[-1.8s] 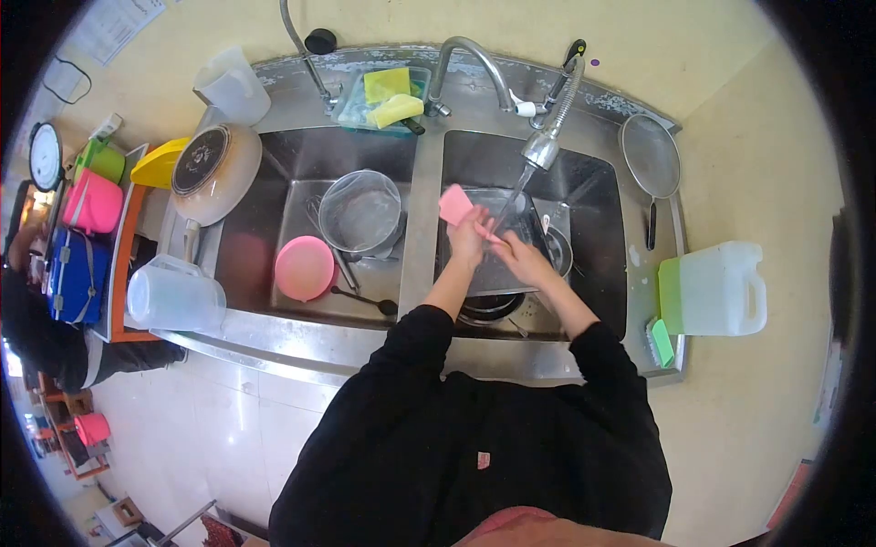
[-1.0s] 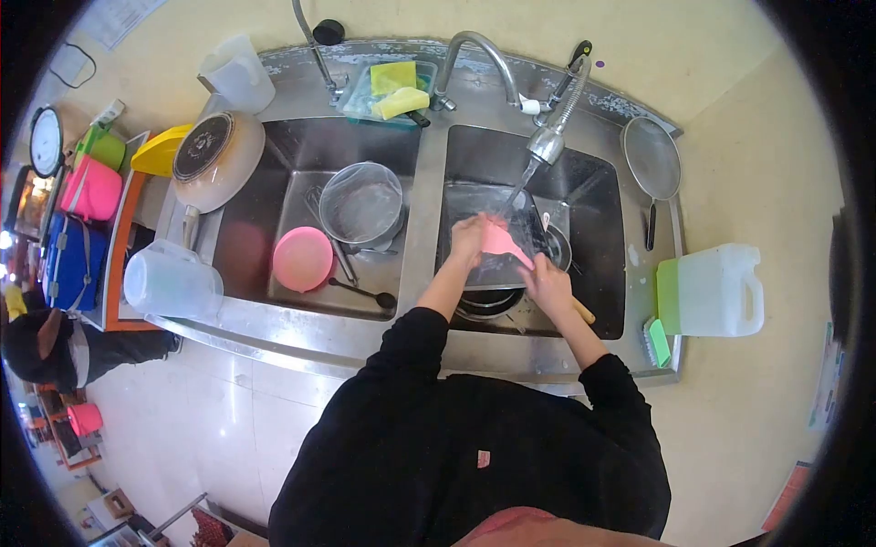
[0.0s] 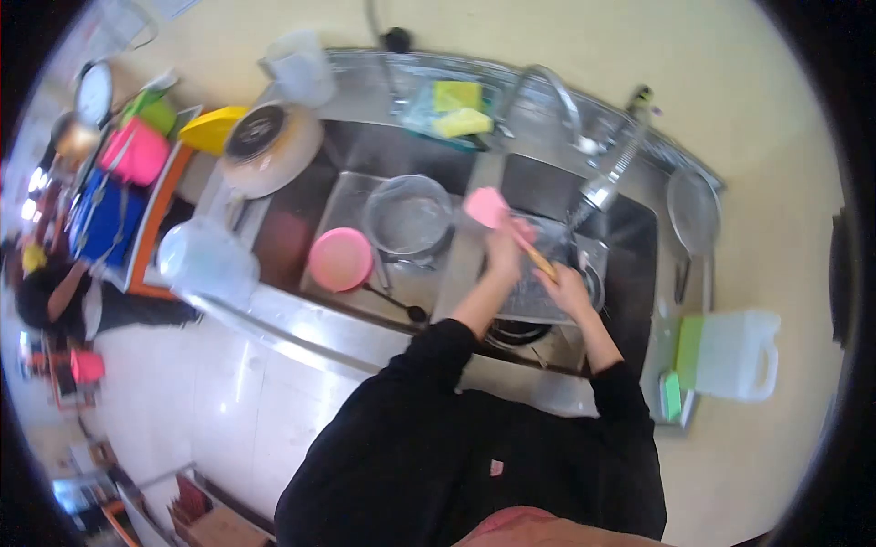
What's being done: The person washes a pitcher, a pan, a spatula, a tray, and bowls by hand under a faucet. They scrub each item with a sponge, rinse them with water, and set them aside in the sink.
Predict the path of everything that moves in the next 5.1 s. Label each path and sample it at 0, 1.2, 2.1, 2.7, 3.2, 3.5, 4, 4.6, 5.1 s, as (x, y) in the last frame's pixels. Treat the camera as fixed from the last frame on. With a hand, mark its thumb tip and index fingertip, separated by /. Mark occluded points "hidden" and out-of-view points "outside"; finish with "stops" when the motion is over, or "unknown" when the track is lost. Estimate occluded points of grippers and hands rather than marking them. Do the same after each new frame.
pink spatula with wooden handle: (517, 237) (488, 251) (234, 149) (233, 147) (240, 156) stops
rectangular metal tray: (531, 271) (531, 271) (530, 268) (564, 234) (581, 279) (570, 287) (584, 272) (622, 248) (568, 276)
left hand: (501, 211)/(523, 225) (432, 290)/(426, 292) (250, 161)/(243, 172) (251, 162)/(230, 165) (538, 313)/(538, 308) (515, 344)/(514, 338) (510, 335)/(503, 320) (502, 284)/(474, 287) (521, 287)/(510, 273)
right hand: (537, 274)/(551, 277) (543, 211)/(533, 216) (525, 325)/(526, 315) (592, 236)/(591, 231) (619, 317)/(619, 313) (606, 325)/(608, 327) (619, 308)/(621, 295) (632, 289)/(639, 277) (594, 331)/(600, 321)

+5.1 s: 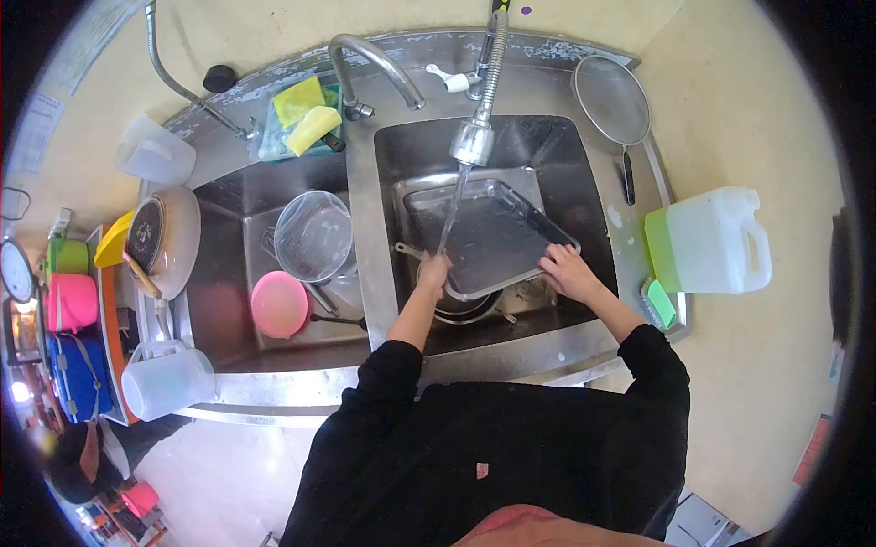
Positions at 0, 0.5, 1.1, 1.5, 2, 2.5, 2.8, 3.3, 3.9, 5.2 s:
rectangular metal tray: (489, 238) (495, 210) (483, 218) (477, 209) (493, 197) stops
stainless steel bowl: (458, 299) (458, 299) (457, 285) (460, 283) (462, 272) (458, 287) (477, 292) (505, 213) (439, 210) hidden
white plastic rice paddle: (411, 250) (411, 250) (411, 250) (411, 250) (449, 261) (467, 272) hidden hidden hidden hidden
left hand: (449, 263)/(435, 250) (468, 237)/(455, 241) (432, 295)/(416, 301) (435, 297)/(425, 303) (438, 270)/(430, 274) (435, 276)/(432, 282) (437, 267)/(437, 275) (454, 216)/(453, 218) (430, 240)/(429, 245) (459, 260)/(457, 252)
right hand: (544, 280)/(546, 268) (513, 255)/(514, 246) (542, 277)/(536, 266) (530, 263)/(526, 250) (476, 307)/(469, 287) (462, 315)/(462, 296) (471, 312)/(472, 293) (493, 257)/(489, 243) (466, 257)/(455, 246) (292, 126)/(298, 103)

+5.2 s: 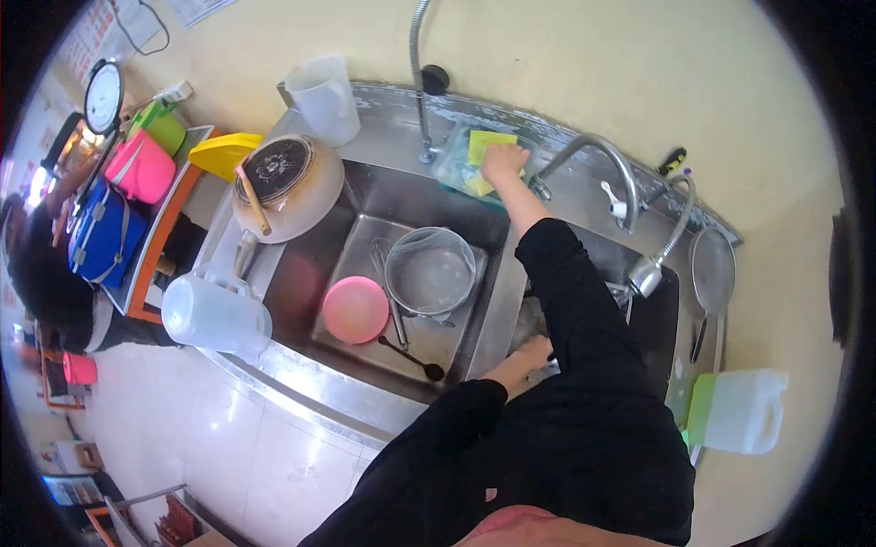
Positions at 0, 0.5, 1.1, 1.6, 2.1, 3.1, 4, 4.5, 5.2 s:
yellow-green sponge: (490, 145) (499, 120) (604, 363) (633, 355) (643, 394) (611, 366) (606, 407) (591, 373) (622, 348)
stainless steel bowl: hidden hidden (591, 382) (652, 419) (644, 394) (646, 404) (657, 410) (627, 357) (669, 372)
stainless steel bowl: hidden hidden (534, 320) (534, 320) (534, 320) (534, 320) (543, 326) (557, 330) (606, 381)
left hand: (548, 354)/(547, 347) (555, 339)/(553, 326) (543, 331)/(541, 334) (599, 352)/(603, 364) (579, 334)/(580, 341) (581, 382)/(583, 375) (559, 353)/(548, 342) (553, 342)/(551, 335) (570, 339)/(573, 349)
right hand: (482, 168)/(494, 151) (491, 138)/(489, 112) (579, 375)/(594, 354) (623, 358)/(623, 352) (643, 375)/(633, 371) (595, 390)/(600, 370) (606, 417)/(605, 401) (587, 371)/(592, 370) (617, 350)/(619, 341)

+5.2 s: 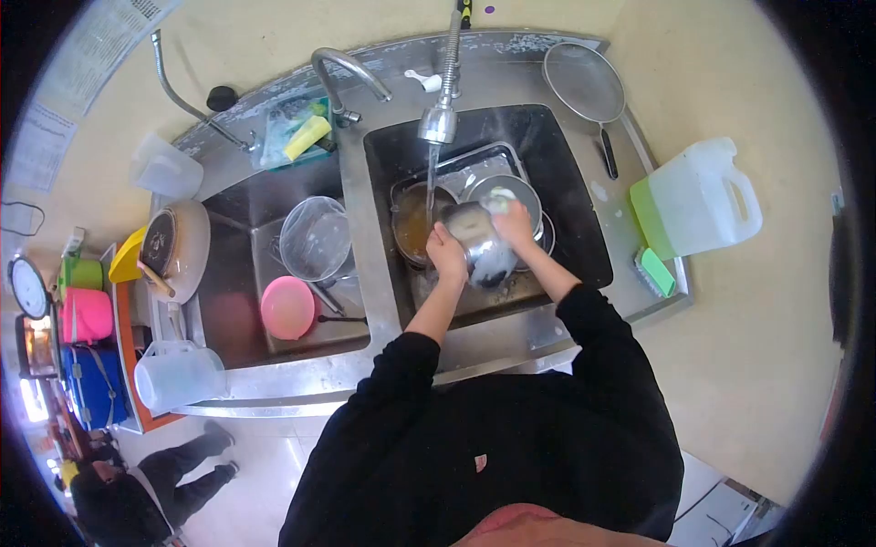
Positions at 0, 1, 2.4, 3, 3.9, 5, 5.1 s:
yellow-green sponge: (498, 202) (494, 227) (470, 238) (563, 226) (496, 231) (503, 229) (538, 212)
stainless steel bowl: (476, 243) (521, 234) (497, 194) (497, 194) (497, 194) hidden hidden
stainless steel bowl: (422, 222) (422, 222) (454, 263) (505, 236) (518, 237) (507, 198) (504, 194)
left hand: (436, 224)/(451, 231) (487, 251)/(494, 246) (416, 250)/(429, 255) (447, 227)/(466, 231) (479, 235)/(484, 240) (460, 234)/(447, 229) (465, 253)/(454, 243)
right hand: (495, 207)/(496, 198) (485, 245)/(482, 234) (460, 246)/(465, 236) (544, 212)/(536, 218) (488, 257)/(486, 242) (514, 235)/(509, 230) (515, 229)/(511, 225)

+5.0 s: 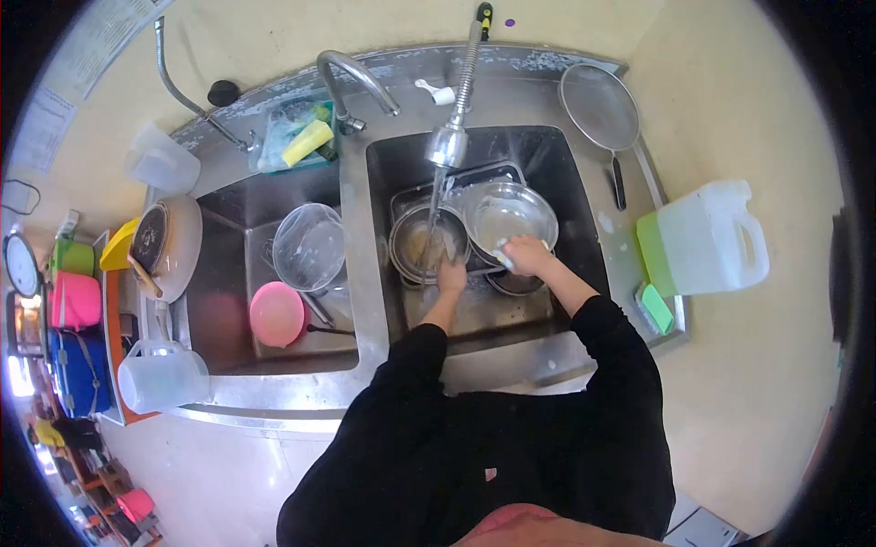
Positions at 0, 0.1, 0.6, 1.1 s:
yellow-green sponge: (504, 256) (541, 240) (548, 239) (483, 241)
left hand: (459, 255)/(445, 249) (462, 275)/(451, 263) (451, 271)/(450, 270) (431, 241)/(426, 248)
right hand: (514, 262)/(510, 256) (516, 255)/(512, 250) (528, 248)/(526, 244) (475, 247)/(475, 245)

